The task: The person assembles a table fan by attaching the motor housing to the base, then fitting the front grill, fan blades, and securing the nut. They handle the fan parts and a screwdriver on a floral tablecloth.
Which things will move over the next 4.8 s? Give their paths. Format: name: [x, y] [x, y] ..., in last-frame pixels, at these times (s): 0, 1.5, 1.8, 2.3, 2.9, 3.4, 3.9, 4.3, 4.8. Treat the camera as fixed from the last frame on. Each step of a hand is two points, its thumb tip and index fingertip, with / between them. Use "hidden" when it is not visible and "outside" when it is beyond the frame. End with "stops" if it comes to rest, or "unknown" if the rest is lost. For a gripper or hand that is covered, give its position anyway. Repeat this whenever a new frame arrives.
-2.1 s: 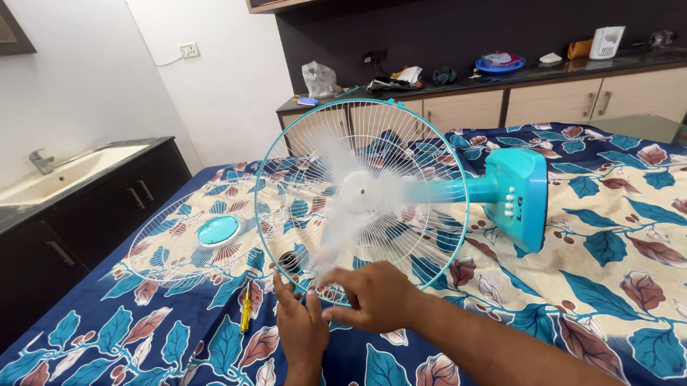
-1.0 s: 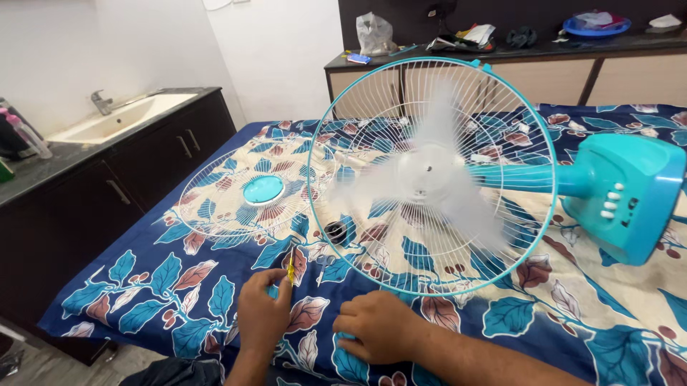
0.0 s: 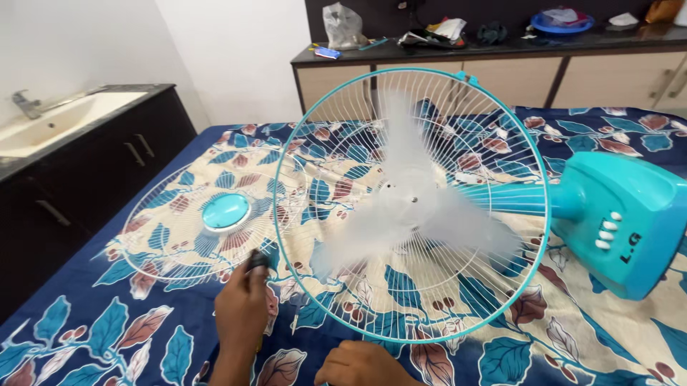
translucent three-blade fan propeller: [412, 200] [397, 187] [395, 188] [398, 187] [401, 186] stops
black blade nut: [257, 262] [403, 199] [401, 201] [404, 197] stops
left hand: [259, 271]/[259, 265] [409, 243]/[382, 199] [410, 246]/[378, 197] [408, 247]/[372, 197] [409, 248]/[374, 198] [410, 249]/[372, 197] [411, 249]/[372, 196] [415, 240]/[382, 193] [412, 243]/[388, 227]
right hand: [326, 384]/[321, 381] [405, 213]/[410, 186] [411, 214]/[400, 194] [391, 223]/[410, 176] [395, 217]/[414, 192] [398, 210]/[411, 185] [402, 207]/[412, 184] [426, 217]/[428, 172] [428, 225]/[431, 178]

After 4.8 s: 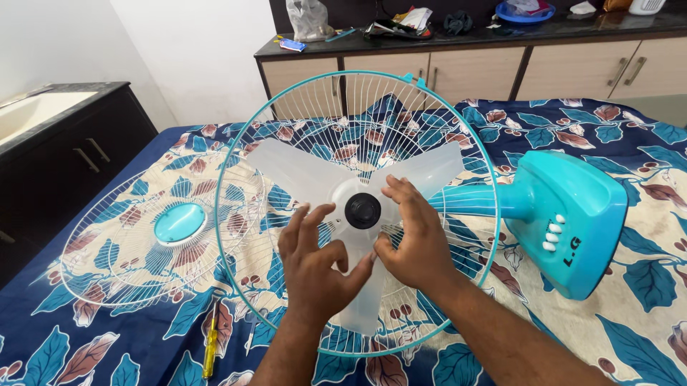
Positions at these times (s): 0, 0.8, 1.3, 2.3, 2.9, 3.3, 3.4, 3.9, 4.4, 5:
left hand: [370, 255]/[344, 240] [366, 262]/[335, 244] [356, 269]/[354, 275] [357, 265]/[353, 274] [357, 266]/[352, 276] [361, 266]/[358, 276] [368, 270]/[364, 279] [373, 275]/[368, 283] [402, 266]/[403, 266] [303, 251]/[295, 258]
right hand: [387, 236]/[387, 189] [358, 233]/[381, 197] [355, 228]/[354, 198] [358, 221]/[366, 191] [355, 223]/[364, 205] [354, 218]/[365, 193] [350, 219]/[372, 202] [362, 220]/[357, 200] [345, 207]/[380, 210] [352, 213]/[385, 213]

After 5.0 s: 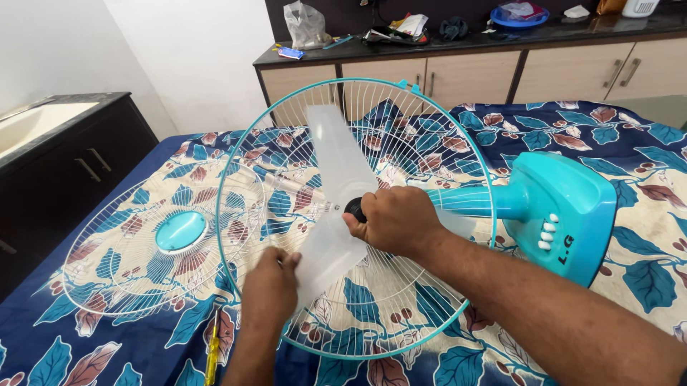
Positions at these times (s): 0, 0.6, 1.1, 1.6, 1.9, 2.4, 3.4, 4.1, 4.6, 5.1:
teal table fan: [435, 203] [435, 203] [435, 203] [435, 203] [435, 203] [428, 197] [536, 174] [579, 182] [445, 181] [445, 181]
translucent three-blade fan propeller: [348, 205] [358, 206] [358, 206] [358, 206] [358, 206] [358, 206] [462, 159] [506, 168] [498, 174] [498, 174]
black blade nut: [355, 210] [359, 209] [359, 209] [359, 209] [359, 209] [359, 209] [478, 153] [513, 158] [509, 159] hidden
white front grill with teal cap: [180, 232] [180, 232] [180, 232] [175, 235] [167, 248] [172, 244] stops
left hand: [300, 258]/[292, 264] [258, 272]/[244, 270] [155, 304]/[162, 307] [143, 310]/[142, 315] [136, 327]/[124, 342] [262, 293]/[273, 285] [346, 198]/[364, 201] [357, 195]/[366, 193] [263, 237]/[267, 234] [143, 323]/[134, 327]
right hand: [347, 218]/[380, 217] [331, 266]/[362, 264] [291, 371]/[294, 349] [294, 370]/[296, 347] [292, 369]/[292, 347] [474, 224]/[517, 216] outside outside [457, 226]/[482, 206] [268, 327]/[256, 319]

